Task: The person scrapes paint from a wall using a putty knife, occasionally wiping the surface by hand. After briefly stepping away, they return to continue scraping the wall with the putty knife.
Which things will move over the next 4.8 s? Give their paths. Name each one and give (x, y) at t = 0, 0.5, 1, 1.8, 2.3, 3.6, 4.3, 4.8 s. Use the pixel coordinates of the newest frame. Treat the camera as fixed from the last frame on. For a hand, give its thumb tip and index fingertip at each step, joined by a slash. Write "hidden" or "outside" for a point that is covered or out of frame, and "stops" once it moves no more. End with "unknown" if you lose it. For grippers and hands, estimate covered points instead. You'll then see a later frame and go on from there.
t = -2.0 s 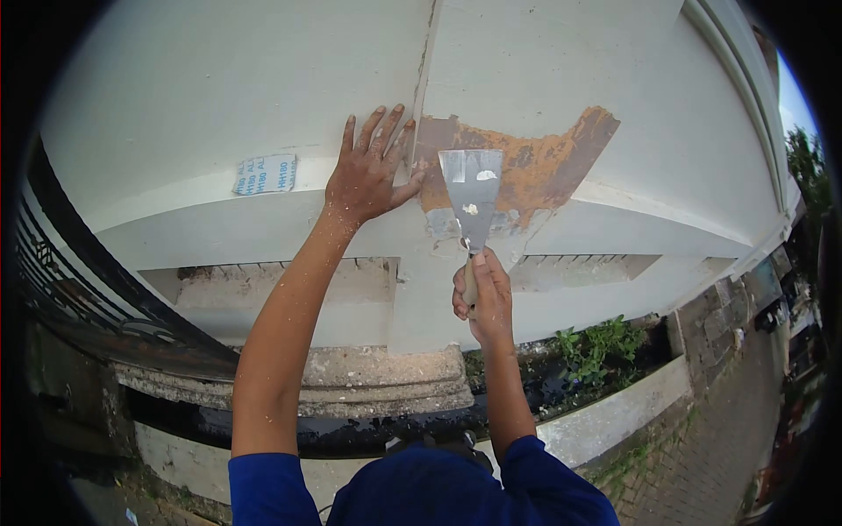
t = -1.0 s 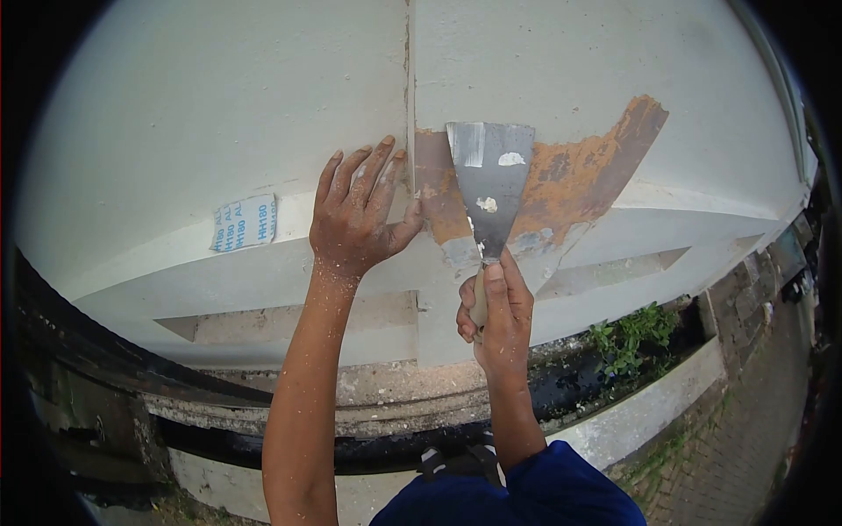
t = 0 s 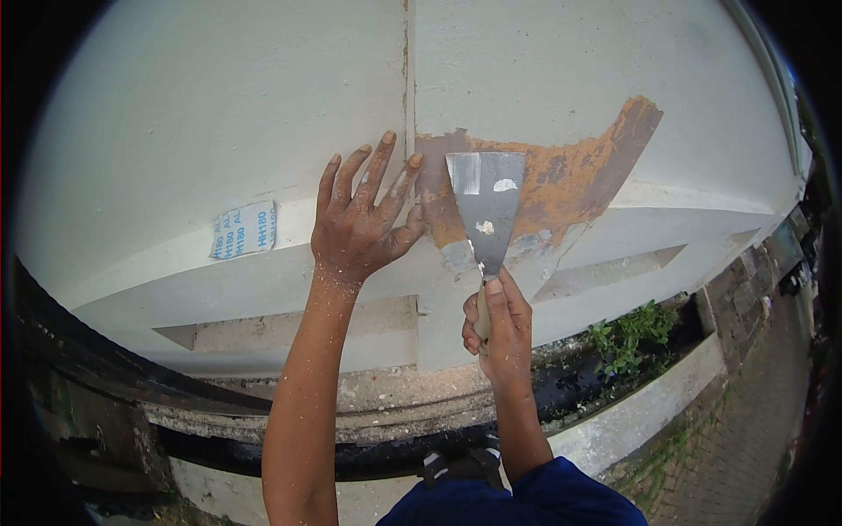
metal putty knife with beige handle: (488, 239) (483, 238) (483, 217) (478, 234) (489, 242) (506, 250) (505, 256) (502, 232)
right hand: (493, 272)/(477, 249) (492, 277)/(473, 253) (490, 267)/(474, 240) (488, 273)/(472, 248) (497, 273)/(476, 251) (512, 281)/(492, 258) (512, 284)/(495, 261) (512, 279)/(493, 254)

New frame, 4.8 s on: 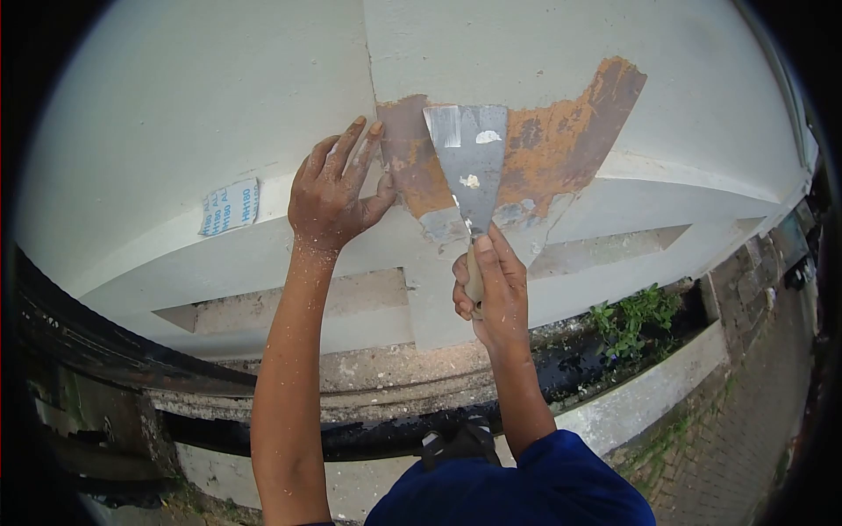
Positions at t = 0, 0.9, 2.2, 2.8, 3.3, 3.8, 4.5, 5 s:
metal putty knife with beige handle: (474, 197) (471, 205) (432, 205) (531, 162) (525, 420) (524, 451) (521, 481) (517, 478)
left hand: (379, 173)/(374, 124) (382, 171)/(380, 124) (383, 172)/(359, 124) (381, 174)/(361, 132) (380, 188)/(367, 146) unknown
right hand: (482, 244)/(466, 221) (478, 236)/(462, 213) (438, 236)/(426, 211) (517, 218)/(487, 202) (519, 438)/(519, 446) unknown

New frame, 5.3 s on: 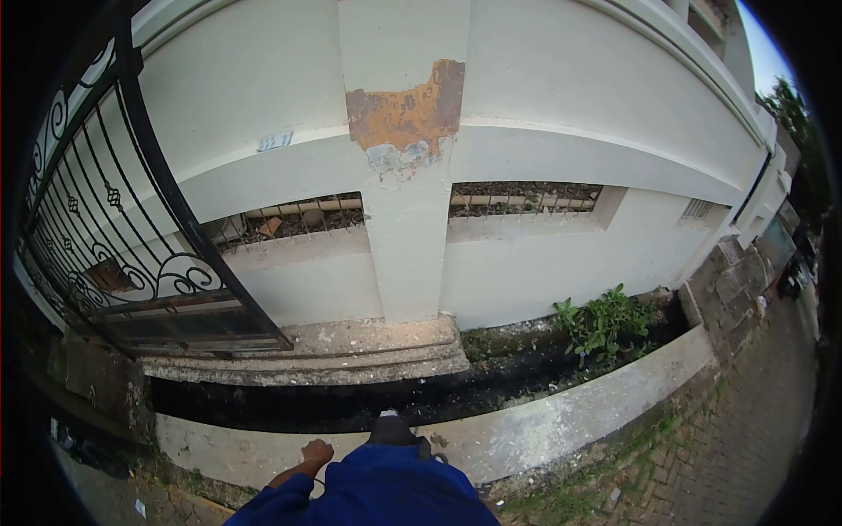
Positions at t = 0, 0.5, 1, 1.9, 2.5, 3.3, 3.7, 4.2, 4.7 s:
metal putty knife with beige handle: (460, 417) (454, 414) (471, 404) hidden hidden hidden (453, 332) (401, 303) (404, 191)
left hand: (330, 448)/(324, 448) (340, 440)/(338, 434) (329, 264)/(329, 251) (324, 359)/(323, 357) (316, 403)/(314, 407) (306, 391)/(305, 390) (334, 183)/(344, 162) (348, 123)/(341, 93) (350, 125)/(345, 95)
right hand: (479, 487)/(480, 493) (451, 424)/(456, 433) (459, 413)/(466, 420) (446, 388)/(449, 397) (449, 380)/(457, 387) (462, 417)/(473, 417) (454, 352)/(464, 348) (409, 314)/(409, 302) (414, 211)/(420, 196)

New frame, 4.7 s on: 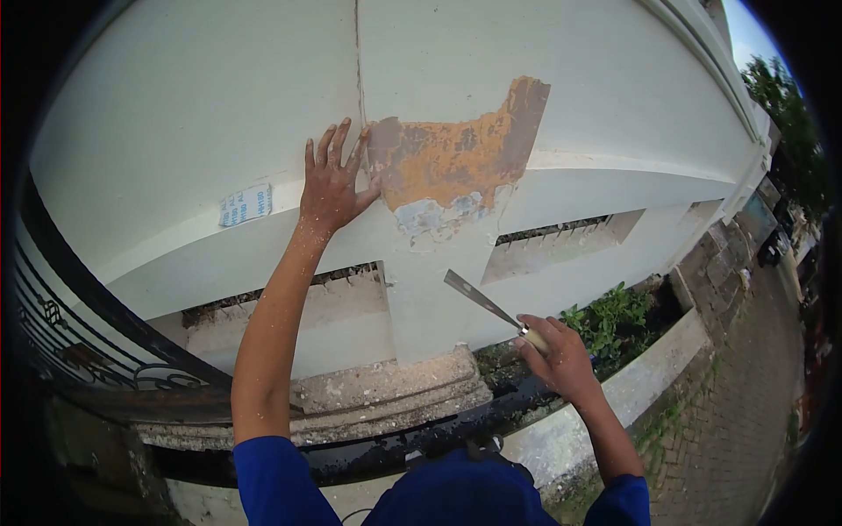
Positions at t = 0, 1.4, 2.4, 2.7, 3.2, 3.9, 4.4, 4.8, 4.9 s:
metal putty knife with beige handle: (497, 310) (415, 198) (429, 195) (438, 172) (439, 166) (445, 185) (446, 172) stops
left hand: (374, 179)/(365, 128) (368, 179)/(370, 147) (366, 183)/(373, 154) stops
right hand: (521, 346)/(524, 320) (416, 231)/(432, 205) (424, 238)/(429, 204) (436, 220)/(440, 183) (438, 218)/(441, 182) (444, 227)/(446, 190) (446, 220)/(449, 182) stops

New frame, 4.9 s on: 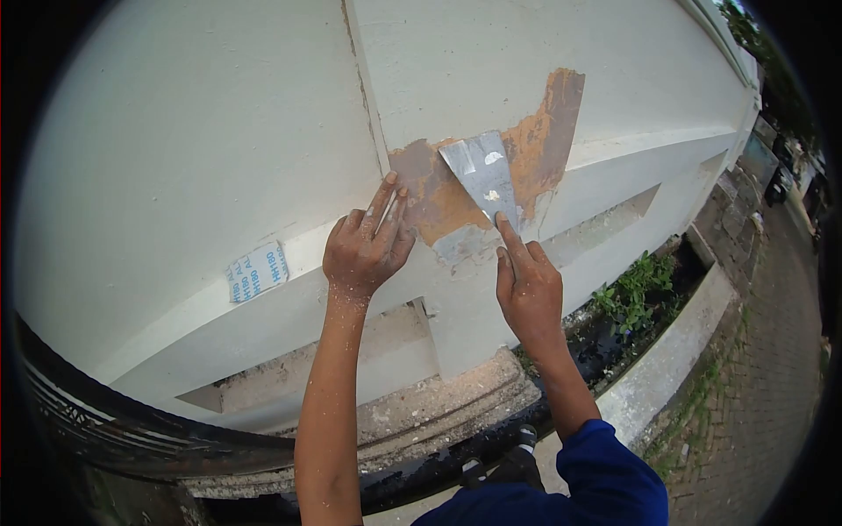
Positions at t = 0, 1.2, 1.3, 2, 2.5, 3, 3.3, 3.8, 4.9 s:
metal putty knife with beige handle: (496, 203) (491, 204) (489, 194) (504, 215) (487, 177) (484, 212) (483, 216) (480, 196) (453, 235)
right hand: (504, 254)/(500, 216) (499, 251)/(497, 214) (498, 247)/(496, 208) (507, 259)/(506, 222) (494, 238)/(495, 199) (496, 241)/(479, 231) (496, 234)/(477, 247) (492, 227)/(475, 239) (472, 282)/(460, 243)

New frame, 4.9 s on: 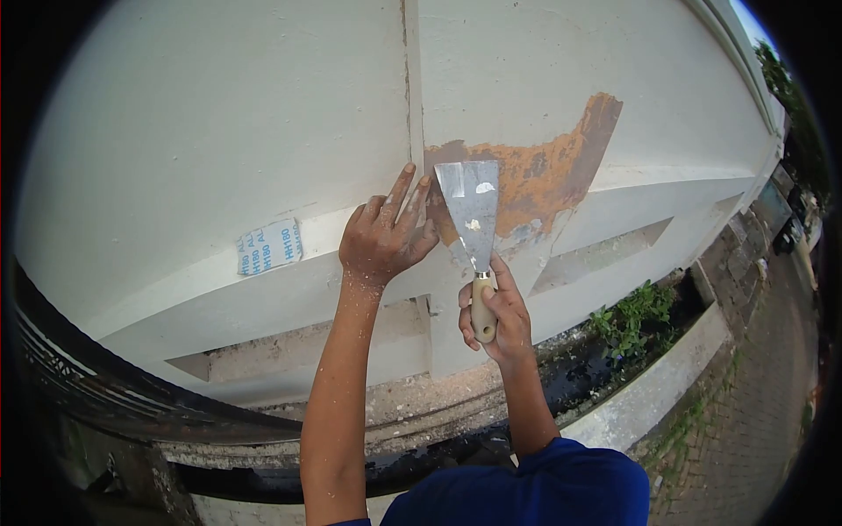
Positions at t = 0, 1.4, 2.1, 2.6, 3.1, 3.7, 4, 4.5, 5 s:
metal putty knife with beige handle: (476, 239) (482, 227) (479, 229) (473, 224) (464, 220) (466, 220) (470, 220) (472, 225) (471, 231)
right hand: (489, 288)/(481, 247) (500, 254)/(473, 239) (495, 253)/(470, 240) (488, 251)/(464, 238) (481, 255)/(459, 238) stops

